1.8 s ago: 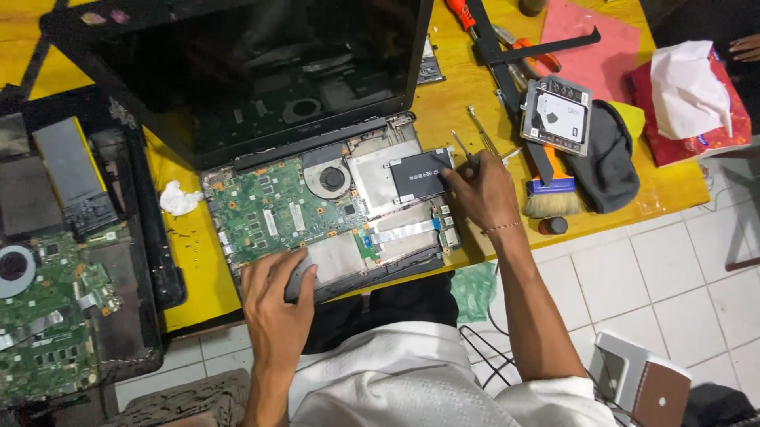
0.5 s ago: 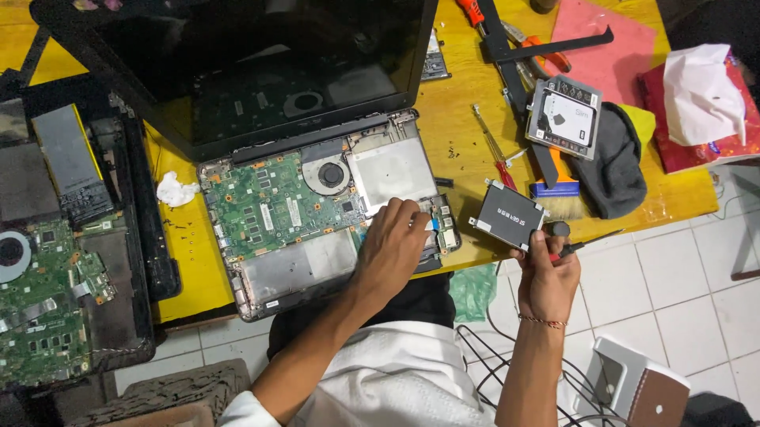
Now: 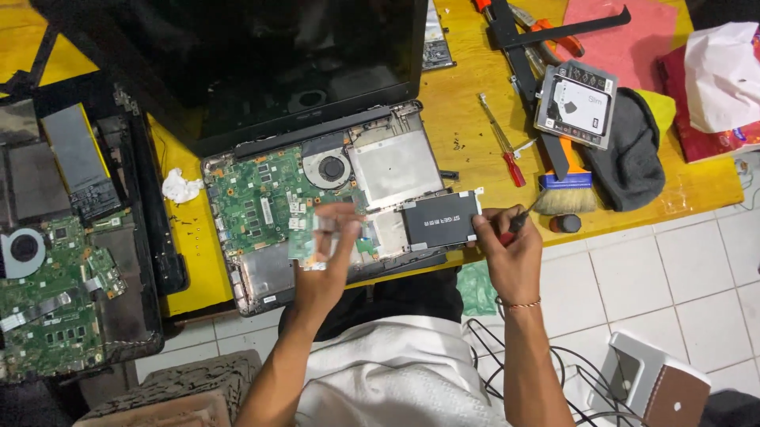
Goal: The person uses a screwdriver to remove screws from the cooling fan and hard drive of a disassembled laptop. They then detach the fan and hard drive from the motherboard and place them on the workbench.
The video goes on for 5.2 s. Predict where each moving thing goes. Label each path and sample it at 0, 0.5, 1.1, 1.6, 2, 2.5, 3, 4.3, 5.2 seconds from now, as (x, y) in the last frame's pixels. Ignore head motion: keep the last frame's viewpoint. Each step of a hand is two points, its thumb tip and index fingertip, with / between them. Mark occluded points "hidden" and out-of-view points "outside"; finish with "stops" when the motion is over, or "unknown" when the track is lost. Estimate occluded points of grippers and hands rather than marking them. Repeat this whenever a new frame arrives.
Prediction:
black SSD in metal bracket: (442, 221) (423, 225) (406, 235) (403, 238) (404, 236) (395, 238) stops
small green port board with ribbon cable: (304, 237) (291, 259) stops
screwdriver with red and black handle: (518, 222) (496, 217) (479, 236) (486, 236) (490, 235) (478, 230) (455, 225) (421, 248) (445, 241)
left hand: (357, 223)/(355, 209) (342, 243)/(353, 230) (339, 238)/(344, 240) stops
right hand: (476, 218)/(500, 234) (458, 217)/(476, 231) (439, 233)/(461, 245) (439, 229)/(468, 242) (443, 231)/(471, 243) (432, 229)/(458, 244) (421, 233)/(441, 237) (395, 249)/(418, 245) (419, 245)/(434, 233)

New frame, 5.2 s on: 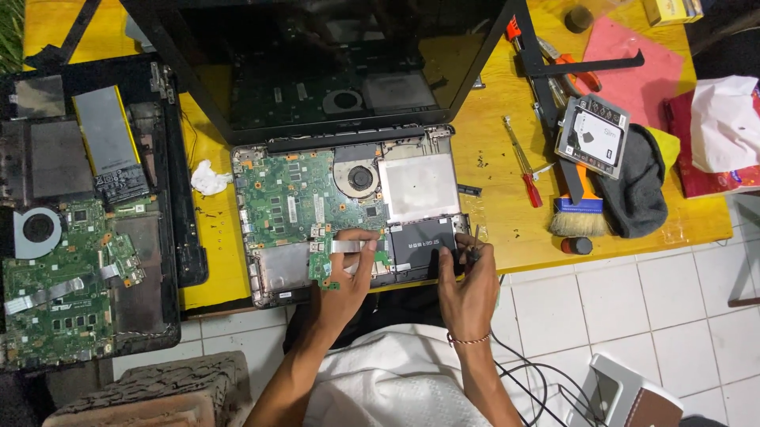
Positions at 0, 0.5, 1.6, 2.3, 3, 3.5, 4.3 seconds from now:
screwdriver with red and black handle: (471, 251) (475, 249) (482, 242) (474, 250) (525, 251) (537, 205) (519, 204)
left hand: (368, 241)/(373, 241) (370, 242)/(373, 242) (374, 240)/(382, 239) (385, 251)/(385, 241) stops
right hand: (445, 253)/(461, 243) (448, 252)/(462, 246) (453, 241)/(465, 251) (458, 247)/(466, 251) (512, 247)/(516, 252) (529, 212)/(539, 201) (514, 207)/(522, 201)

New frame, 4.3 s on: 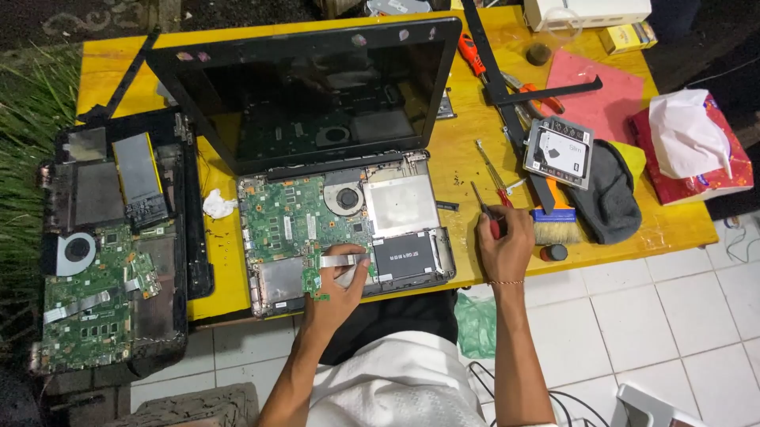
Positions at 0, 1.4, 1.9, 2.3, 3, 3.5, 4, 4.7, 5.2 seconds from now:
small green port board with ribbon cable: (312, 268) (311, 268) (311, 268) (312, 269) (372, 277) (442, 249) stops
screwdriver with red and black handle: (488, 213) (484, 213) (484, 212) (485, 212) (373, 263) (457, 255) (451, 249) (452, 267) (428, 277)
left hand: (364, 258)/(361, 252) (365, 259)/(362, 250) (365, 262)/(366, 252) (362, 257)/(363, 248) (380, 275)/(380, 227) (368, 264)/(371, 234) (356, 258)/(360, 236) (379, 273)/(377, 274) (393, 292)/(376, 278)
right hand: (484, 217)/(490, 210) (487, 213)/(491, 210) (488, 214)/(490, 211) (484, 213)/(484, 206) (335, 307)/(371, 253) (444, 259)/(452, 251) (442, 252)/(452, 244) (435, 263)/(440, 256) (420, 289)/(427, 265)

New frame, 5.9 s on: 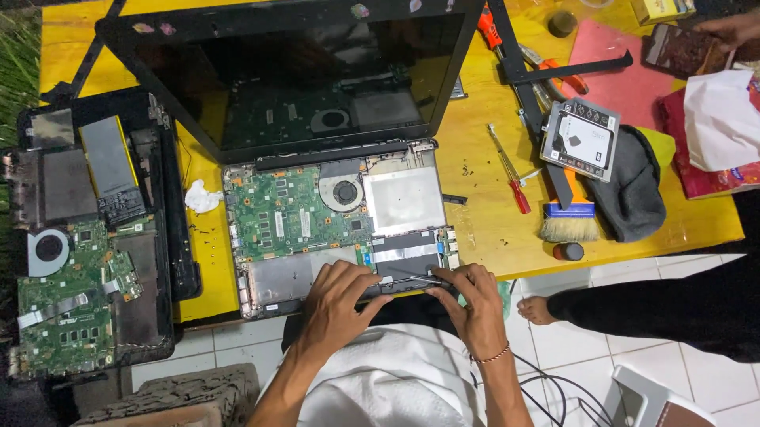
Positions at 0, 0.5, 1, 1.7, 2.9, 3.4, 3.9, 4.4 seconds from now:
screwdriver with red and black handle: (435, 280) (435, 282) (435, 284) (433, 280) (396, 252) (473, 251) (462, 271) (455, 274)
right hand: (430, 290)/(434, 268) (429, 292)/(435, 266) (430, 291)/(434, 268) (429, 291)/(435, 268) (393, 249)/(387, 240) (466, 226)/(463, 224) (446, 259)/(460, 247) (446, 257)/(463, 244)

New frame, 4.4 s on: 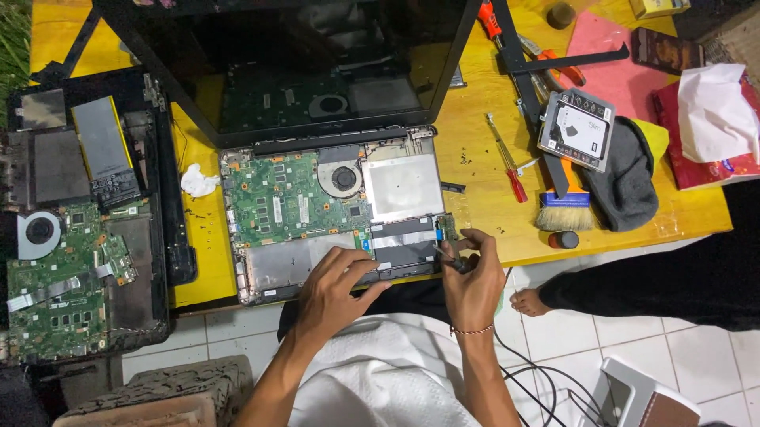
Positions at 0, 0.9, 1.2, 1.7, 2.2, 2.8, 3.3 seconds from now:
screwdriver with red and black handle: (452, 261) (443, 262) (450, 256) (456, 246) (456, 242) (469, 238) (467, 237)

